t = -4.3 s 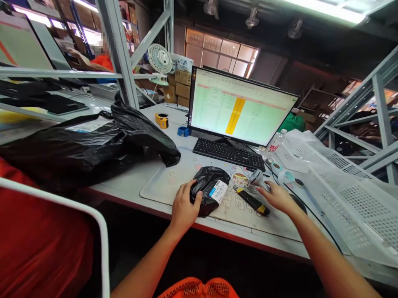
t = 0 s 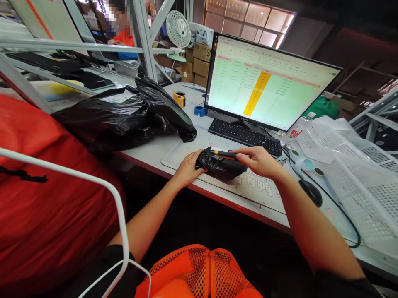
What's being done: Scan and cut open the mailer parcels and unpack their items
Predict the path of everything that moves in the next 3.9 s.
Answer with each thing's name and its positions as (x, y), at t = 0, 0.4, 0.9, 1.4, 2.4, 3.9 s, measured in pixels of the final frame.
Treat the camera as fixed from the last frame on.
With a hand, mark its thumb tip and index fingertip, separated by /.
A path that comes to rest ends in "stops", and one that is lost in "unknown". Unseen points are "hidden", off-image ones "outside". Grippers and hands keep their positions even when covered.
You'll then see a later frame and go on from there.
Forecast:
small black mailer parcel: (221, 165) (223, 164) (225, 165) (218, 168) (215, 166) (206, 166)
black and yellow utility knife: (229, 154) (271, 169) (270, 184) stops
left hand: (205, 169)/(203, 149) (205, 168)/(203, 153) (225, 158)/(223, 158) (220, 157)/(217, 161) (212, 147)/(213, 140) unknown
right hand: (240, 155)/(232, 155) (273, 171)/(268, 168) (245, 175)/(244, 165) (220, 164)/(220, 163) (234, 180)/(230, 178) (227, 195)/(231, 201)

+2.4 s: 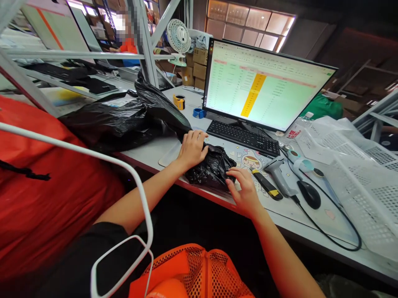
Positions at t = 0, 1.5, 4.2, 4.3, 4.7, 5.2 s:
small black mailer parcel: (210, 166) (202, 166) hidden hidden hidden hidden
clear pouch with light blue trim: hidden hidden (219, 153) (227, 148) (241, 141) (237, 148)
beige adhesive bra pads: hidden hidden (221, 151) (228, 148) (243, 138) (233, 145)
right hand: (228, 180)/(225, 177) (222, 195)/(226, 201) unknown

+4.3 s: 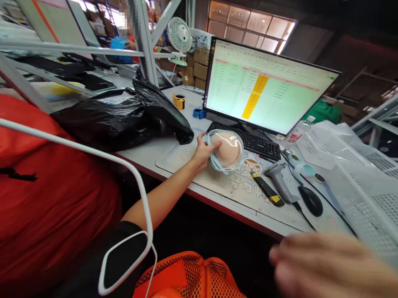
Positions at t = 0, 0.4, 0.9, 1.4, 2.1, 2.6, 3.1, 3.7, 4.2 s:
clear pouch with light blue trim: (225, 151) (240, 144) (236, 151) (240, 151) (240, 156) (242, 166) (243, 173) (229, 148) (221, 135)
beige adhesive bra pads: (226, 150) (242, 140) (231, 148) (240, 148) (237, 154) (239, 168) (242, 175) (227, 147) (220, 134)
left hand: (220, 139)/(206, 132) (225, 131)/(223, 134) (235, 156)/(233, 136) (228, 164)/(229, 144) (232, 169)/(236, 135) (234, 173)/(238, 150) (237, 176)/(241, 158) (220, 136)/(226, 139) (209, 128)/(214, 131)
right hand: (271, 214)/(271, 209) (251, 151)/(247, 145) (254, 147)/(247, 152) (258, 151)/(258, 150) (243, 163)/(242, 168) (252, 160)/(262, 172) (240, 160)/(231, 164) (247, 137)/(245, 140) (225, 149)/(222, 149)

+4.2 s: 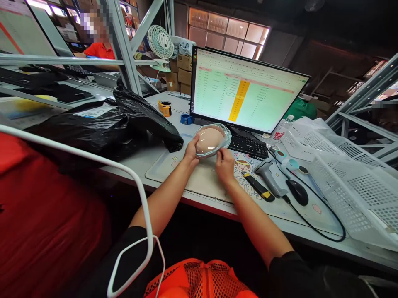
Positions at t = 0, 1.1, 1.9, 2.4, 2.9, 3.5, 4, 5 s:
clear pouch with light blue trim: (212, 140) (215, 167) (199, 157) (192, 157) stops
beige adhesive bra pads: (210, 139) (212, 166) (246, 150) (220, 168) (200, 159) (223, 172) (226, 172) (228, 156)
left hand: (199, 134)/(205, 137) (212, 183)/(212, 158) (200, 168)/(196, 144) (215, 179)/(207, 148) (188, 148)/(207, 142) (223, 170)/(219, 159) (220, 171)/(224, 171) (227, 165)/(230, 164)
right hand: (217, 153)/(213, 154) (227, 168)/(221, 162) (254, 151)/(254, 147) (234, 164)/(225, 163) (221, 181)/(214, 175) (225, 173)/(220, 168) (227, 174)/(222, 171) (233, 162)/(229, 156)

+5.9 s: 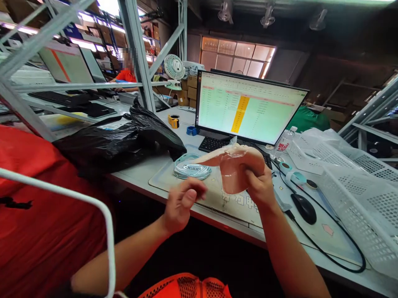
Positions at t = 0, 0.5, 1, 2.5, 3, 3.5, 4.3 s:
clear pouch with light blue trim: (192, 167) (192, 167) (195, 167) (213, 176) (216, 177) (206, 175) (185, 170)
beige adhesive bra pads: (235, 164) (229, 206) (236, 161) (211, 175) (213, 176) (203, 173) (183, 169)
left hand: (196, 187)/(209, 184) (221, 191)/(227, 175) (205, 176)/(196, 150) (197, 185)/(203, 165) (208, 191)/(207, 165) (207, 183)/(207, 163) (269, 181)/(274, 172)
right hand: (241, 166)/(240, 152) (233, 180)/(225, 185) (239, 159)/(244, 152) (216, 180)/(214, 179) (220, 185)/(221, 179) unknown

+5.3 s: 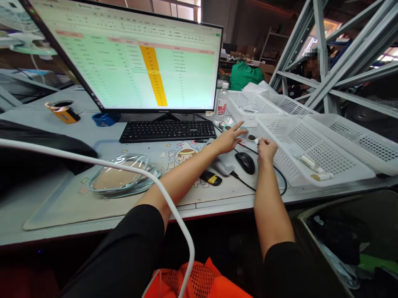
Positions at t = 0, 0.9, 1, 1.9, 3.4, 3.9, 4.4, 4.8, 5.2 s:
small white label sticker: (257, 142) hidden hidden hidden (167, 182) stops
black marker pen: (202, 141) hidden hidden (182, 153) (181, 164) (181, 165) (184, 161) (184, 163) (184, 157)
left hand: (240, 140)/(247, 135) (169, 170)/(173, 162) (168, 165)/(172, 159) (164, 163)/(163, 159) (166, 206)/(171, 192) (167, 205)/(171, 192) (167, 206)/(172, 193) (167, 205)/(172, 193) (168, 201)/(171, 193)

